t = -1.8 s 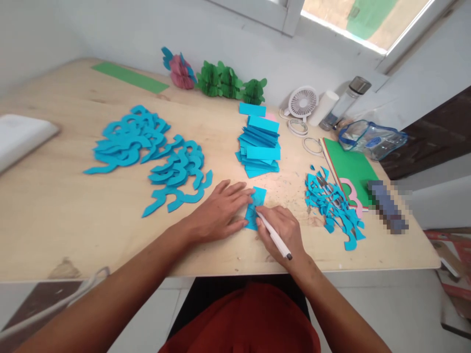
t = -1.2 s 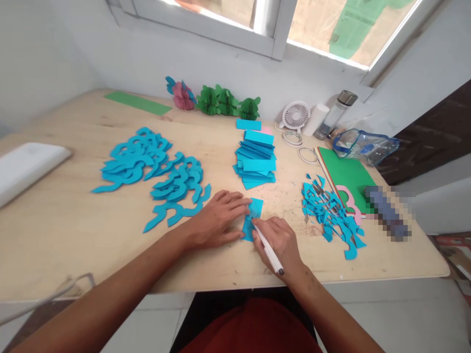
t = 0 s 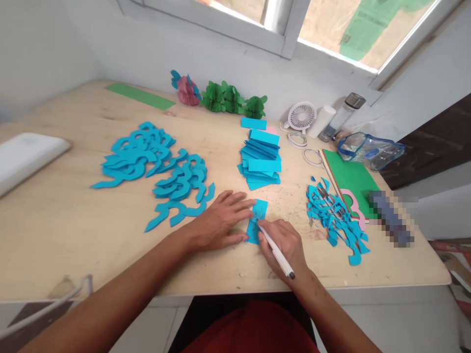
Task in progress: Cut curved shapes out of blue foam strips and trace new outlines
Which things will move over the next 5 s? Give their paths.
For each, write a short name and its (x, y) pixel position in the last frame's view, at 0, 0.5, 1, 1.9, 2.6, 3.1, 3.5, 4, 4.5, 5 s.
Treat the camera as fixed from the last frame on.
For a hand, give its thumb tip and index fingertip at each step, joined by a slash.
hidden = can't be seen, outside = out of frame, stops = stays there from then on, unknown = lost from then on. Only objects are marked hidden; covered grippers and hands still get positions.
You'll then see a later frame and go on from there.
white pen: (277, 252) (284, 215) (282, 214) (279, 216) (280, 218) (280, 219) (281, 220) stops
right hand: (262, 233)/(255, 225) (263, 210)/(260, 211) (261, 209)/(258, 211) (260, 210)/(255, 211) (261, 211)/(257, 212) (262, 212)/(257, 213) (262, 213)/(258, 214) stops

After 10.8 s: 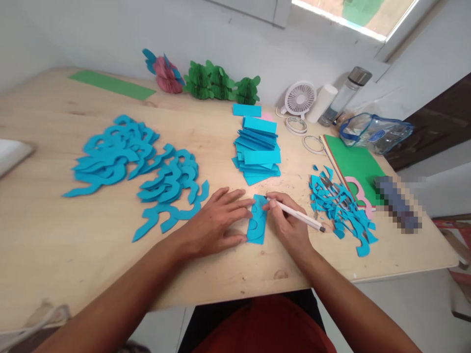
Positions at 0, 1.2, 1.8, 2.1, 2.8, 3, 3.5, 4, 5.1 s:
white pen: (296, 214) (291, 216) (290, 216) (291, 215) (316, 219) (313, 219) stops
curved blue template: (257, 220) (259, 220) (257, 218) (263, 238) (289, 206) stops
blue rectangular strip: (258, 219) (258, 220) (258, 219) (259, 219) (263, 217) (263, 218) (257, 228) hidden (158, 210)
blue rectangular strip: (262, 157) (262, 157) (262, 157) (262, 157) (262, 157) (262, 157) (262, 157) (262, 157) (270, 162)
left hand: (244, 237)/(252, 221) (255, 221)/(263, 206) (249, 207)/(254, 206) (244, 211)/(245, 213) (254, 196)/(256, 192) (255, 199)/(257, 195) (248, 200)/(245, 203) (217, 171)/(220, 170) (259, 169)/(258, 169)
right hand: (271, 203)/(265, 201) (277, 204)/(270, 194) (277, 204)/(270, 194) (278, 204)/(270, 194) (291, 207)/(291, 199) stops

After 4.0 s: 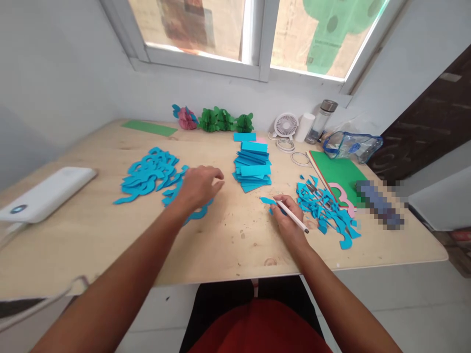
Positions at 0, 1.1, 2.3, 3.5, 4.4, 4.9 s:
white pen: (291, 216) (292, 216) (299, 217) (292, 221) (290, 221) (286, 230)
curved blue template: (270, 204) (272, 204) (275, 205) (260, 208) (259, 212) (258, 215)
blue rectangular strip: (255, 171) (262, 174) (261, 221) (245, 215) (258, 211) (257, 213)
left hand: (218, 180)/(220, 181) (252, 179)/(251, 179) (262, 221)/(264, 226) (259, 217)/(251, 211) (259, 217)/(254, 221) (261, 220)/(255, 221)
right hand: (273, 207)/(274, 202) (274, 207)/(275, 201) (277, 205)/(280, 201) (264, 205)/(266, 200) (263, 204)/(265, 199) (263, 210)/(264, 204)

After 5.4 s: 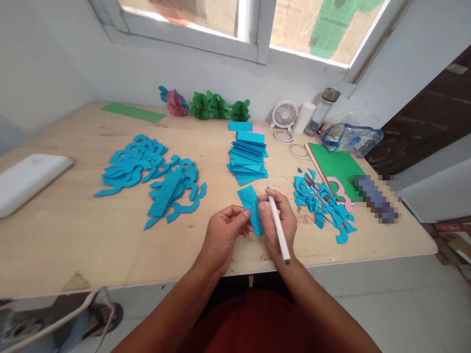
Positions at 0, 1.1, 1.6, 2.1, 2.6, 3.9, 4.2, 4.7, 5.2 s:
curved blue template: (253, 211) (261, 219) (262, 220) (262, 220) (262, 221) stops
blue rectangular strip: (252, 209) (262, 216) (262, 217) (262, 216) (262, 218) stops
left hand: (254, 213)/(250, 219) (261, 217)/(260, 224) (261, 216)/(260, 225) (261, 215)/(258, 228) (260, 217)/(259, 227) (262, 222)/(262, 229) (262, 221)/(261, 231) stops

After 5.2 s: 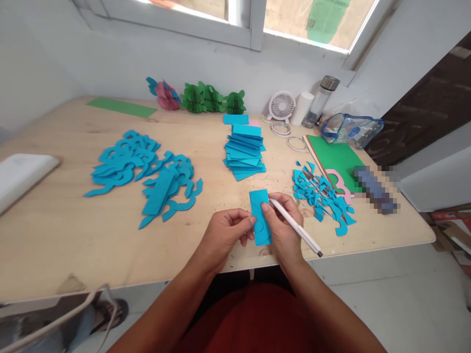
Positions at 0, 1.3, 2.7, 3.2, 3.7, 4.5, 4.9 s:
white pen: (296, 226) (298, 219) (268, 251) stops
curved blue template: (261, 220) (260, 221) (248, 208) (244, 213) stops
blue rectangular strip: (261, 217) (261, 218) (246, 219) (245, 211) stops
left hand: (259, 219)/(256, 229) (257, 221)/(255, 230) (239, 213)/(242, 220) (236, 210)/(244, 209) (236, 215)/(246, 212) (234, 215)/(245, 211) (235, 214)/(244, 207)
right hand: (263, 206)/(268, 200) (264, 204)/(269, 198) (247, 229)/(243, 224) stops

